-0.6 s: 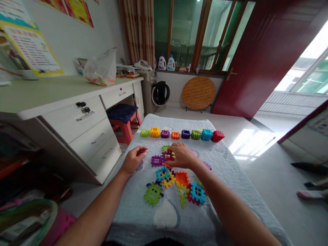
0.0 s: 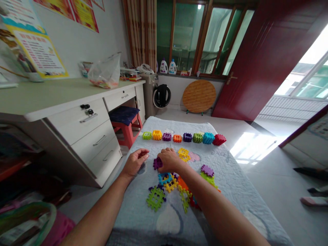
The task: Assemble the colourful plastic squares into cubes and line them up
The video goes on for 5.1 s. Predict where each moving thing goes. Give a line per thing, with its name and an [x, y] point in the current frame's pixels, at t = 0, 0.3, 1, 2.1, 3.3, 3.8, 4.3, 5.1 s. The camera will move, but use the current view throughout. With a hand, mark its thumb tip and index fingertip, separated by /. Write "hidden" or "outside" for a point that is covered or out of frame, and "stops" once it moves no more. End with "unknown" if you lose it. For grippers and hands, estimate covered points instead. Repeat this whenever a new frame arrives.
purple plastic square: [158, 163] [158, 161] [166, 133] [167, 134] [167, 134] [167, 134] [167, 134] hidden
solid purple plastic square: [207, 170] [207, 170] hidden [208, 165] [205, 156] [205, 155] [173, 135] [166, 133]
left hand: [149, 155]/[149, 152] [150, 155]/[150, 153] [151, 155]/[151, 153] [153, 159]/[153, 156] [153, 160]/[153, 157] [153, 162]/[154, 159] stops
right hand: [159, 170]/[160, 160] [159, 168]/[159, 156] [166, 138]/[167, 133] [207, 173]/[203, 163] [205, 160]/[205, 152] [205, 160]/[205, 153] [171, 138]/[172, 134] [174, 141]/[171, 135]

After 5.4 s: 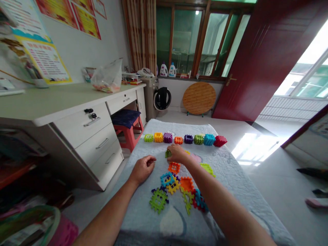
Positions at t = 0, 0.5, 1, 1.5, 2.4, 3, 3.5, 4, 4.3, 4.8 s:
green plastic window square: [169, 154] [165, 153] [162, 154] [194, 136] [200, 138] stops
lime plastic square: [207, 168] [207, 168] [207, 168] [207, 168] [207, 168] [208, 159] stops
lime plastic window square: [211, 178] [211, 178] [211, 178] [211, 178] [211, 178] [211, 178] [210, 175] [207, 166] [203, 170] [210, 156]
right hand: [168, 159]/[168, 153] [171, 147]/[169, 147] [160, 158]/[165, 150] [196, 141]/[191, 132] [205, 155]/[201, 149] [208, 157]/[204, 159] [205, 178]/[208, 172] [204, 164]/[205, 163] [202, 164]/[204, 163] [204, 161]/[207, 153]

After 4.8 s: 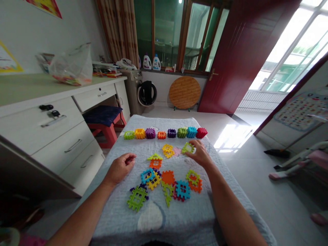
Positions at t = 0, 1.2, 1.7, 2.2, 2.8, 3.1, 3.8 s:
lime plastic frame square: [193, 178] [194, 180] [190, 156] [185, 150] [179, 152] [175, 160] [179, 160]
left hand: [135, 161]/[136, 157] [135, 162]/[136, 158] [135, 162]/[136, 158] [135, 161]/[136, 158] [135, 161]/[136, 159] [135, 162]/[136, 158] [175, 168]/[179, 157]
right hand: [185, 153]/[188, 145] [190, 174]/[190, 164] [190, 162]/[189, 154] [184, 154]/[184, 144] [179, 158]/[179, 144] [177, 167]/[172, 151] [188, 150]/[186, 146]

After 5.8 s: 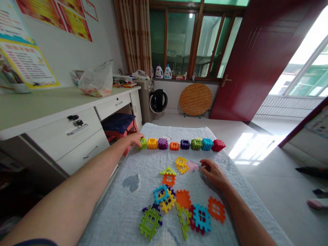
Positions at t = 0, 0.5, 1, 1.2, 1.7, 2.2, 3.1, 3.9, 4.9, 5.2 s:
yellow plastic frame square: [180, 162] [180, 162] [180, 162] [180, 162] [180, 162] [185, 165] [196, 167] [206, 163] [209, 165] [197, 167]
yellow plastic window square: [183, 167] [183, 167] [183, 167] [183, 167] [183, 167] [183, 167] [183, 167] [197, 167] stops
left hand: [139, 146]/[144, 141] [141, 147]/[145, 135] [155, 180]/[160, 174] [166, 177]/[164, 167] [165, 175]/[164, 173] [160, 172]/[161, 168] stops
right hand: [203, 168]/[200, 163] [203, 169]/[200, 164] [203, 169]/[200, 164] [203, 169]/[200, 164] [198, 169]/[193, 165] [186, 173]/[185, 168] [192, 166]/[194, 158] [208, 158]/[204, 159] [210, 171]/[205, 160] [199, 174]/[193, 162]

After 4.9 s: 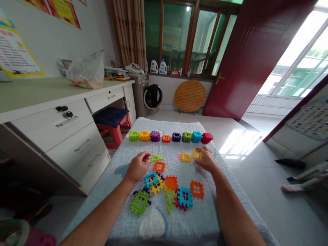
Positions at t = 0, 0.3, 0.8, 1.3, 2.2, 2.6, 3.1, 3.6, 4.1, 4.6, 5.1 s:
yellow plastic frame square: [197, 154] [186, 157] [186, 157] [177, 160] [152, 136] [145, 131] stops
yellow plastic window square: [186, 157] [185, 157] [185, 158] [177, 161] [152, 138] [145, 133] [146, 134] hidden hidden hidden hidden
orange plastic window square: [159, 167] [159, 167] [159, 167] [159, 167] [159, 167] [159, 167] [159, 167] [159, 167] [162, 166] [174, 162] [181, 158]
left hand: [149, 160]/[151, 156] [149, 160]/[151, 156] [155, 162]/[158, 157] [177, 166]/[177, 155] [151, 143]/[153, 136] [142, 135]/[145, 130] [143, 137]/[147, 130] [149, 157]/[153, 153] [163, 174]/[161, 169] [172, 164]/[175, 162] [153, 184]/[158, 171]
right hand: [197, 160]/[193, 151] [188, 163]/[183, 153] [188, 163]/[184, 153] [180, 165]/[177, 150] [191, 155]/[189, 148] [190, 156]/[189, 149] [190, 156]/[189, 150] [190, 157]/[187, 152] [190, 157]/[187, 153] [177, 164]/[175, 163] [182, 159]/[182, 151]

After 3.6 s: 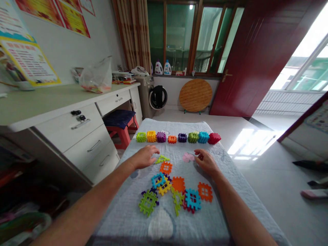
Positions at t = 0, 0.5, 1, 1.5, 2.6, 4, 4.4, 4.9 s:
orange plastic window square: [166, 167] [169, 167] [181, 163] [188, 159] stops
blue plastic frame square: [158, 180] [158, 180] [158, 180] [159, 177] [152, 164] [185, 158] [198, 156] [198, 157]
left hand: [156, 158]/[160, 154] [170, 175]/[168, 170] [179, 165]/[182, 163] [160, 184]/[165, 172] [153, 171]/[155, 160] [154, 161]/[155, 162] [154, 160]/[154, 159] [166, 202]/[169, 176]
right hand: [197, 158]/[194, 153] [197, 158]/[194, 153] [184, 165]/[181, 164] [189, 160]/[189, 152] [190, 161]/[188, 157] [189, 161]/[187, 155] [202, 161]/[200, 153] [192, 215]/[187, 189]

